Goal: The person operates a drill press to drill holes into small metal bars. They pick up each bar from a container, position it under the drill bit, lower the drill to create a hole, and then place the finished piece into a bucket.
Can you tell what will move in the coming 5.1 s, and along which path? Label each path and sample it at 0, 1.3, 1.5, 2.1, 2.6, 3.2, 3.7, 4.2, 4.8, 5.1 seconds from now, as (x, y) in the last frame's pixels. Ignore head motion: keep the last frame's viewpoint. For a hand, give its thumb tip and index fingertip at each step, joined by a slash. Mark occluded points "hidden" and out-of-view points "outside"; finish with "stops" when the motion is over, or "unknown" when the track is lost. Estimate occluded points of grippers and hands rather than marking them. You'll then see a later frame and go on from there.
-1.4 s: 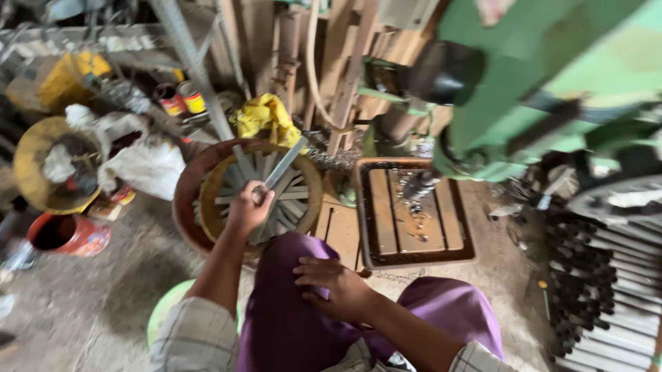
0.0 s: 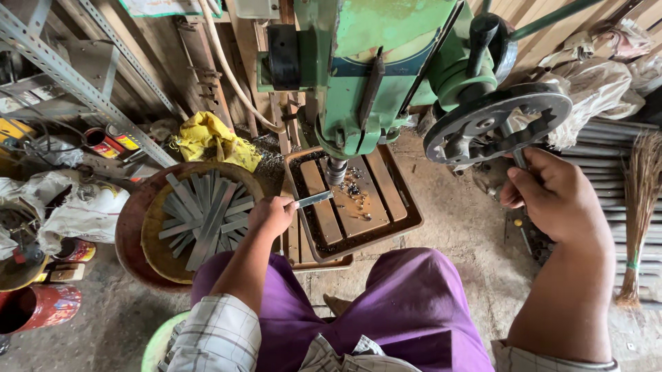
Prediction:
flat gray metal bar: (308, 202) (307, 200) (308, 199) (309, 198) (309, 200) (308, 205) (281, 194) (286, 186) (310, 202) (310, 201)
drill press feed handle with spokes: (520, 160) (485, 157) (483, 155) (481, 154) (478, 154) (524, 158) (507, 157) stops
left hand: (295, 204)/(295, 203) (297, 209)/(294, 203) (297, 207)/(295, 200) (297, 207)/(295, 202) (296, 207)/(294, 203) (296, 219)/(292, 221) (267, 204)/(273, 200) (279, 189)/(260, 191) (302, 206)/(296, 205) (301, 204)/(296, 205)
right hand: (511, 172)/(505, 170) (469, 151)/(470, 164) (469, 149)/(467, 155) (467, 147)/(465, 156) (462, 147)/(460, 158) (503, 175)/(502, 172) (489, 172)/(487, 169) stops

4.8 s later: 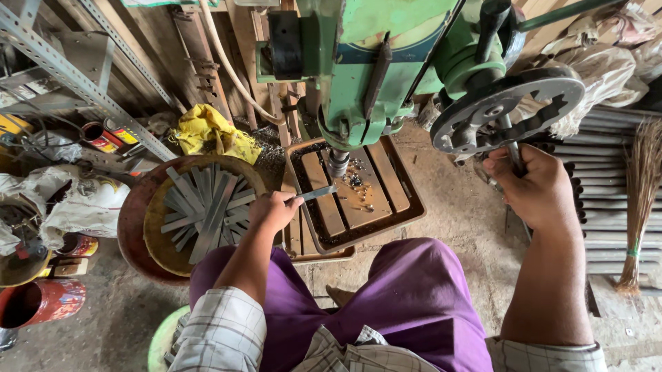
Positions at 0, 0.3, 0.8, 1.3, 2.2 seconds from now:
drill press feed handle with spokes: (514, 151) (513, 151) (507, 151) (488, 151) (485, 150)
right hand: (490, 163)/(493, 161) (490, 163)/(492, 160) (481, 163)/(486, 161) (469, 148)/(477, 160) (474, 142)/(472, 148)

